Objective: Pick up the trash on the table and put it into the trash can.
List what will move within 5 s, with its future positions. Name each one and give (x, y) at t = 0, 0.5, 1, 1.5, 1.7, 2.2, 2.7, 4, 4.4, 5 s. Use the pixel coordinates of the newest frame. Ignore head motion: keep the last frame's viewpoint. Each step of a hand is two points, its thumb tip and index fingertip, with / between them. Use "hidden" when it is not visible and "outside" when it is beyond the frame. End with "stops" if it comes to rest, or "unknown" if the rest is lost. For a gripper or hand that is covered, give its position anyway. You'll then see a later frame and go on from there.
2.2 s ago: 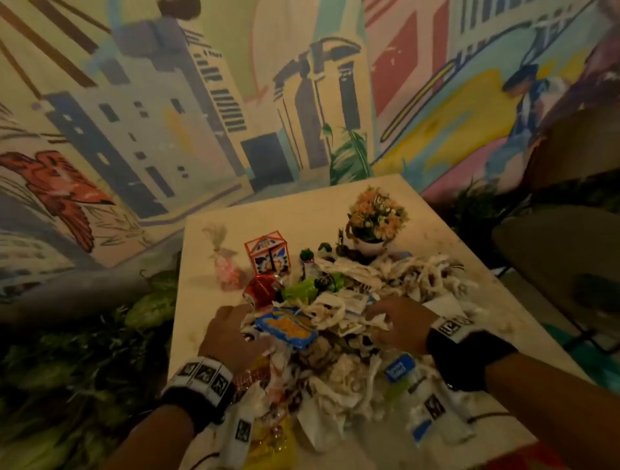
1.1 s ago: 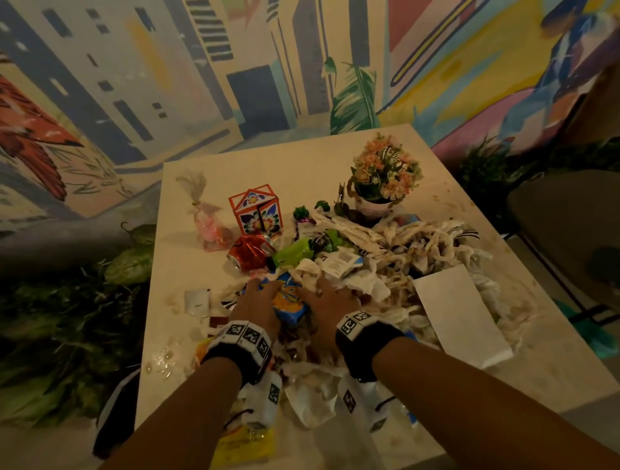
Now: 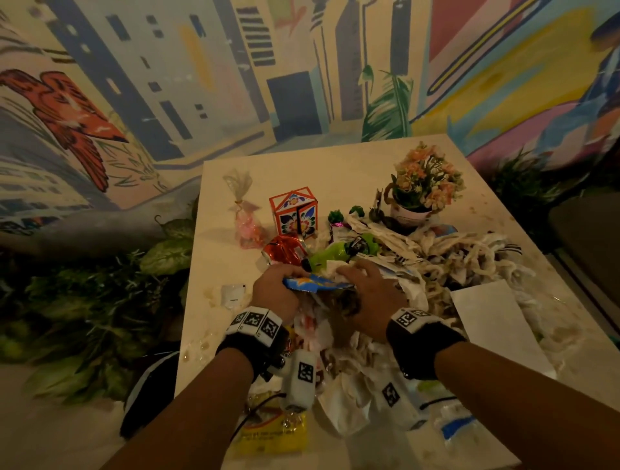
blue snack packet with red-and-white wrapper: (316, 285) (286, 243) (205, 210) (63, 260) (23, 300) (42, 336) (118, 361) (86, 399) stops
crumpled brownish paper ball: (346, 301) (363, 255) (340, 227) (189, 255) (129, 288) (82, 331) (148, 365) (113, 389) stops
crumpled tissue with striped scrap: hidden hidden hidden (271, 300) (271, 300) (271, 300) (271, 300) (271, 300) (271, 300) (283, 295)
left hand: (297, 289)/(307, 276) (275, 253)/(276, 239) (220, 238)/(220, 226) (98, 280)/(101, 270) (61, 312)/(53, 305) (62, 349)/(66, 346) (118, 376)/(119, 375) (101, 323)/(103, 319) (204, 286)/(202, 278) (300, 321)/(269, 277)
right hand: (340, 311)/(338, 269) (354, 256)/(360, 240) (340, 221)/(337, 199) (181, 252)/(178, 230) (123, 283)/(114, 266) (89, 326)/(72, 333) (146, 364)/(137, 367) (79, 351)/(83, 351) (264, 301)/(267, 298) (345, 290)/(349, 240)

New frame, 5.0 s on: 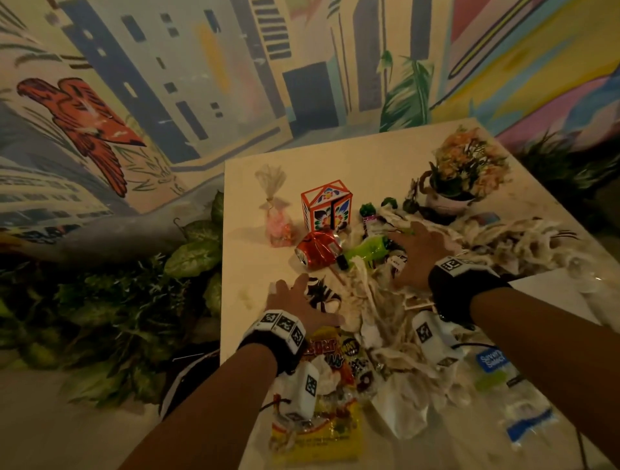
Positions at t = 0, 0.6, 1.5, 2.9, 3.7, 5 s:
crumpled tissue with striped scrap: (322, 294) (324, 280) (346, 285) (275, 236) (137, 337) (197, 400)
bunch of white tissue strips: (380, 291) (390, 271) (405, 265) (382, 218) (182, 308) (228, 390)
left hand: (345, 320)/(306, 275) (373, 316)/(340, 274) (360, 315)/(352, 282) (271, 249)/(273, 219) (120, 345)/(130, 331) (182, 393)/(178, 389)
right hand: (390, 286)/(389, 233) (383, 323)/(373, 276) (423, 272)/(410, 263) (372, 211)/(370, 196) (140, 317)/(126, 311) (207, 379)/(217, 368)

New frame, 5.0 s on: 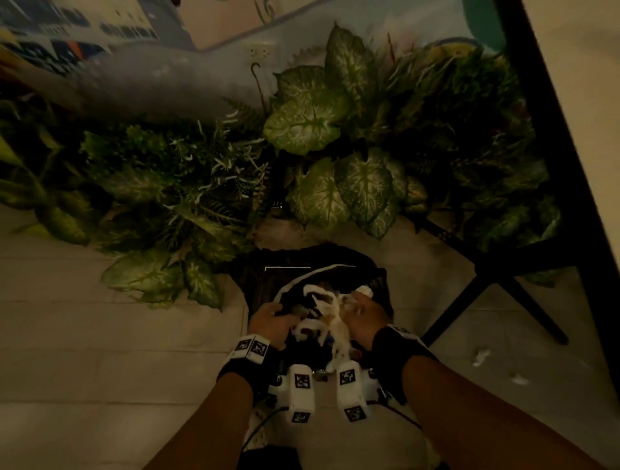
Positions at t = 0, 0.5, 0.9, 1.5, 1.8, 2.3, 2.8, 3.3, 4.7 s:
crushed red soda can: outside outside outside outside outside outside outside outside (317, 335)
green plastic bottle: outside outside outside outside outside outside outside outside (533, 192)
left hand: (298, 319)/(283, 309) (304, 273)/(307, 272) (335, 320)/(332, 302) (334, 308)/(337, 309) (471, 285)/(467, 277) outside outside outside (318, 339)/(306, 320)
right hand: (345, 309)/(349, 294) (357, 322)/(349, 315) (524, 295)/(496, 286) unknown

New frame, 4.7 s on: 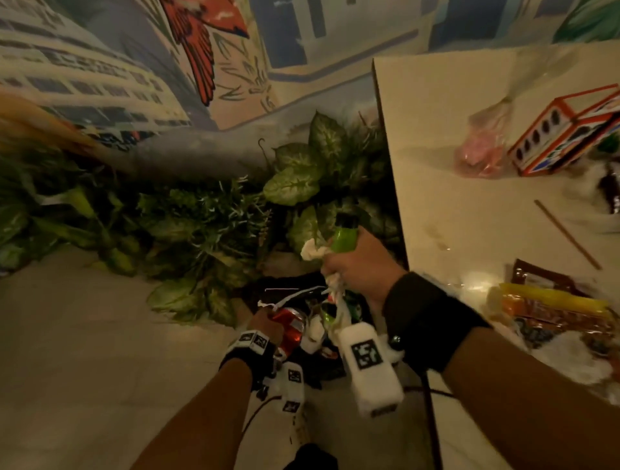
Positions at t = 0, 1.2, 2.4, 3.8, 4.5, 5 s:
crushed red soda can: (288, 327) (282, 315) hidden hidden hidden hidden
green plastic bottle: (343, 242) (296, 331) (296, 331) (296, 331) (296, 331) hidden
yellow snack bag: (562, 339) (562, 339) (583, 376) (570, 309) (231, 280) (258, 329)
maroon and yellow snack packets: (544, 278) (544, 278) (524, 280) outside (362, 217) (325, 327)
left hand: (286, 327)/(280, 316) (261, 316)/(263, 313) (601, 386)/(512, 293) (566, 325)/(559, 309) (238, 307)/(231, 289) (266, 349)/(256, 353)
right hand: (323, 268)/(326, 250) (308, 300)/(304, 309) (593, 317)/(559, 262) outside (404, 211)/(398, 204) (343, 321)/(338, 325)

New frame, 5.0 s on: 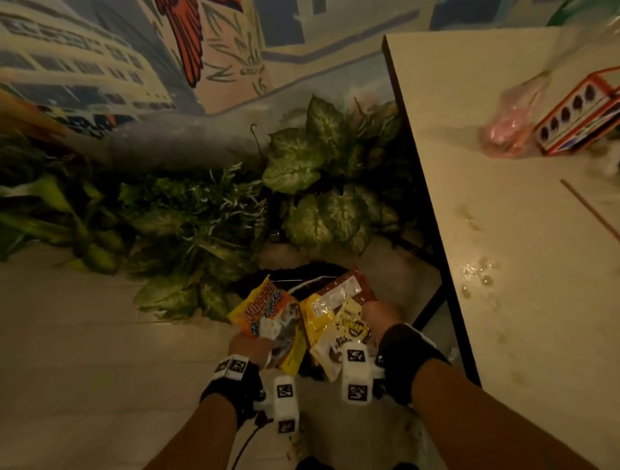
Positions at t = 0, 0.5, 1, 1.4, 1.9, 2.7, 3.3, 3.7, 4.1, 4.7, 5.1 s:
yellow snack bag: (271, 323) (285, 320) (294, 310) hidden hidden hidden hidden hidden hidden hidden hidden
maroon and yellow snack packets: (337, 318) (330, 310) (346, 299) stops
purple foil wrappers with tissue: outside outside outside outside outside outside outside outside outside (596, 183) (360, 243)
wad of white tissue and clear plastic: outside outside outside outside outside outside outside outside outside outside (533, 177)
left hand: (281, 343)/(271, 348) (299, 329)/(295, 332) (296, 325)/(297, 323) (425, 202)/(433, 206) outside outside outside outside outside (556, 180)/(560, 156) (322, 238)/(332, 219)
right hand: (364, 310)/(360, 314) (331, 307)/(344, 308) (335, 323)/(330, 322) (595, 285)/(573, 271) outside outside outside outside outside outside (611, 160)/outside

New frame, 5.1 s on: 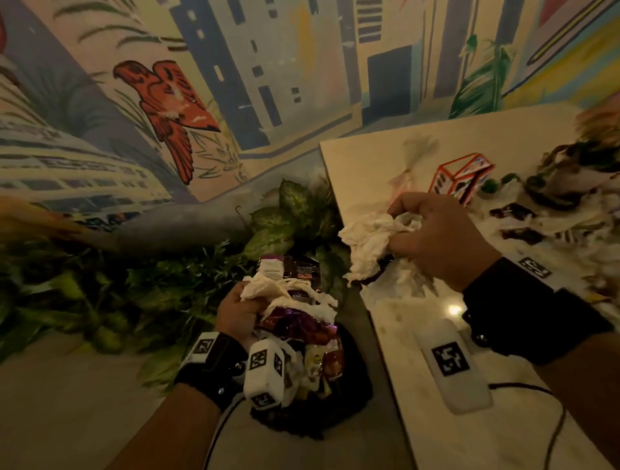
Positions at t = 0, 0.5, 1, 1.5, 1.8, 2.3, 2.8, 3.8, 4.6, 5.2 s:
purple foil wrappers with tissue: (294, 302) (265, 366) (282, 357) (291, 360) (284, 361) (274, 372) hidden hidden hidden hidden
wad of white tissue and clear plastic: (378, 250) (299, 337) (319, 360) (316, 358) (311, 362) (316, 366) (316, 366) hidden hidden hidden
thin brown straw: (477, 251) (477, 251) (477, 251) (477, 251) (477, 251) (477, 251) (477, 251) (482, 231) hidden hidden
yellow-red wrapper with paper shreds: (599, 292) (599, 292) (599, 292) (599, 292) (599, 292) (599, 292) (599, 292) (593, 290) (569, 273) outside
clump of shredded paper napkins: (586, 327) (586, 327) (586, 327) (586, 327) (586, 327) (586, 327) (586, 327) (586, 327) (563, 291) (566, 283)
left hand: (267, 302)/(271, 288) (260, 361)/(254, 356) (290, 375)/(284, 362) (302, 373)/(296, 358) (298, 374)/(289, 360) (258, 370)/(262, 367) (349, 304)/(356, 300) (478, 239)/(466, 234) (534, 257)/(530, 238) (577, 308)/(540, 269)
right hand: (384, 246)/(388, 232) (296, 336)/(301, 324) (316, 358)/(318, 354) (308, 363)/(318, 352) (301, 361)/(305, 353) (300, 381)/(288, 379) (464, 339)/(446, 328) (613, 355)/(574, 283) outside/(592, 250) outside

